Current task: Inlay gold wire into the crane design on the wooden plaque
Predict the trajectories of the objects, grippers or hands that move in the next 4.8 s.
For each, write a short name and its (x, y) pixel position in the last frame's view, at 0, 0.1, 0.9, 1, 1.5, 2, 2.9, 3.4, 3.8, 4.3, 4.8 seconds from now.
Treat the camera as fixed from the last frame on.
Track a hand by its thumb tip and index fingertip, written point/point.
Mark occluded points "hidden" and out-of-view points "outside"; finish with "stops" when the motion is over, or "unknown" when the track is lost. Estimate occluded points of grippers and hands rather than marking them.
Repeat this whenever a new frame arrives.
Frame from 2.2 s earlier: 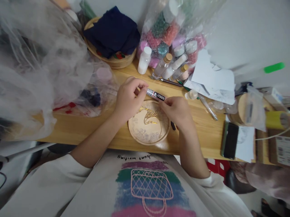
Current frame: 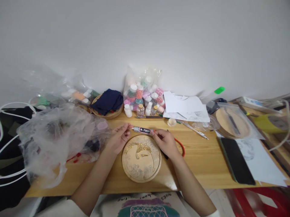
left hand: (131, 124)/(128, 125) (131, 124)/(128, 125) (128, 124)/(123, 130) (127, 125)/(123, 130) (131, 125)/(127, 127) (132, 128)/(128, 129) (131, 125)/(127, 126) (132, 128)/(127, 132) (133, 128)/(128, 131) (132, 125)/(126, 129) (132, 125)/(127, 128)
right hand: (151, 132)/(154, 140) (151, 132)/(154, 140) (152, 131)/(154, 141) (152, 131)/(155, 141) (151, 132)/(155, 142) (151, 133)/(155, 142) (151, 133)/(155, 142) (151, 133)/(156, 142) (151, 133)/(155, 142) (169, 125)/(166, 129) (156, 139)/(155, 141)

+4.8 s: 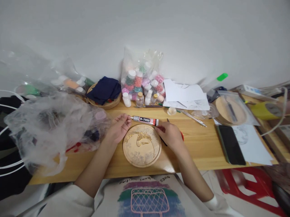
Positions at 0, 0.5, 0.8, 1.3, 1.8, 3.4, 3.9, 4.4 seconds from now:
left hand: (132, 114)/(126, 117) (120, 110)/(115, 114) (118, 124)/(114, 130) (124, 137)/(118, 144) (96, 150)/(90, 155) unknown

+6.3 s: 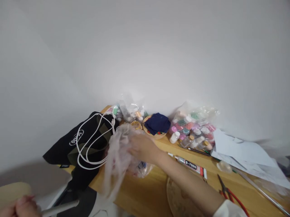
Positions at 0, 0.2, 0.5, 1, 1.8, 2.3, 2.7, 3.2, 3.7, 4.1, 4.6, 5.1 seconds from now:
spool of gold wire: (135, 126) (135, 126) (135, 124) (142, 121) (171, 108) (184, 124) (166, 111) (145, 102) (139, 104) (143, 106) (174, 121) (184, 102)
translucent plastic bag of supplies: (126, 156) (121, 159) (134, 156) (135, 157) (131, 166) stops
right hand: (127, 150)/(128, 142) (121, 163)/(123, 158) (133, 126)/(134, 125) unknown

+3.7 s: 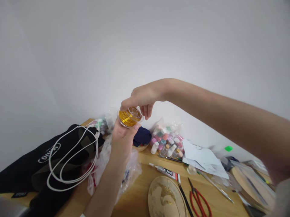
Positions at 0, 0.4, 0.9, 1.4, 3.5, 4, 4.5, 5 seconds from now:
spool of gold wire: (130, 116) (133, 118) (152, 127) (158, 116) (194, 90) (171, 100) (141, 116) (136, 113)
left hand: (140, 122)/(130, 110) (143, 123)/(129, 111) (139, 124)/(140, 123) (140, 138)/(143, 146) (137, 153)/(130, 152) (140, 127)/(139, 133) (149, 126)/(150, 126) (150, 129)/(148, 130)

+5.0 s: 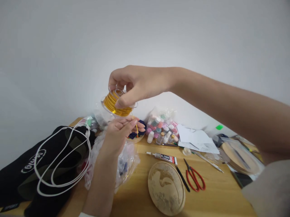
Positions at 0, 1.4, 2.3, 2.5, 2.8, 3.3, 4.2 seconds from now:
spool of gold wire: (118, 104) (136, 83) (136, 95) (140, 95) (149, 95) (155, 92) (178, 90)
red-handled scissors: (193, 175) (193, 175) (193, 175) (193, 175) (192, 175) (227, 146) (203, 135)
left hand: (140, 120)/(138, 121) (122, 60)/(144, 74) (116, 98)/(156, 93) (125, 87)/(163, 92) (134, 84)/(163, 94) (140, 78)/(166, 89) (165, 69)/(208, 75)
right hand: (117, 105)/(116, 96) (135, 87)/(133, 76) (198, 174)/(207, 178) unknown

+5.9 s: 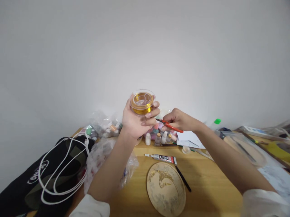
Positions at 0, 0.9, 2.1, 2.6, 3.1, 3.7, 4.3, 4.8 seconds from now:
spool of gold wire: (142, 102) (122, 127) (116, 135) (114, 137) (113, 140) (113, 140) (113, 140) hidden
red-handled scissors: (169, 125) (198, 149) (202, 173) (201, 172) (195, 167) stops
translucent plastic bag of supplies: (110, 166) (110, 166) (110, 166) (110, 166) (110, 166) (115, 167) (115, 164) (118, 158)
cut piece of gold wire: (137, 142) (137, 178) stops
left hand: (134, 94)/(152, 97) (126, 121)/(126, 126) (121, 140)/(113, 141) (116, 143)/(114, 136) (112, 153)/(112, 143) (104, 158)/(106, 161) (102, 154)/(105, 153) (107, 136)/(108, 135)
right hand: (159, 131)/(174, 129) (191, 149)/(208, 157) (203, 177)/(214, 188) (205, 178)/(213, 185) (191, 160)/(196, 168) (115, 147)/(114, 143) (115, 145)/(115, 142) (143, 173)/(139, 170)

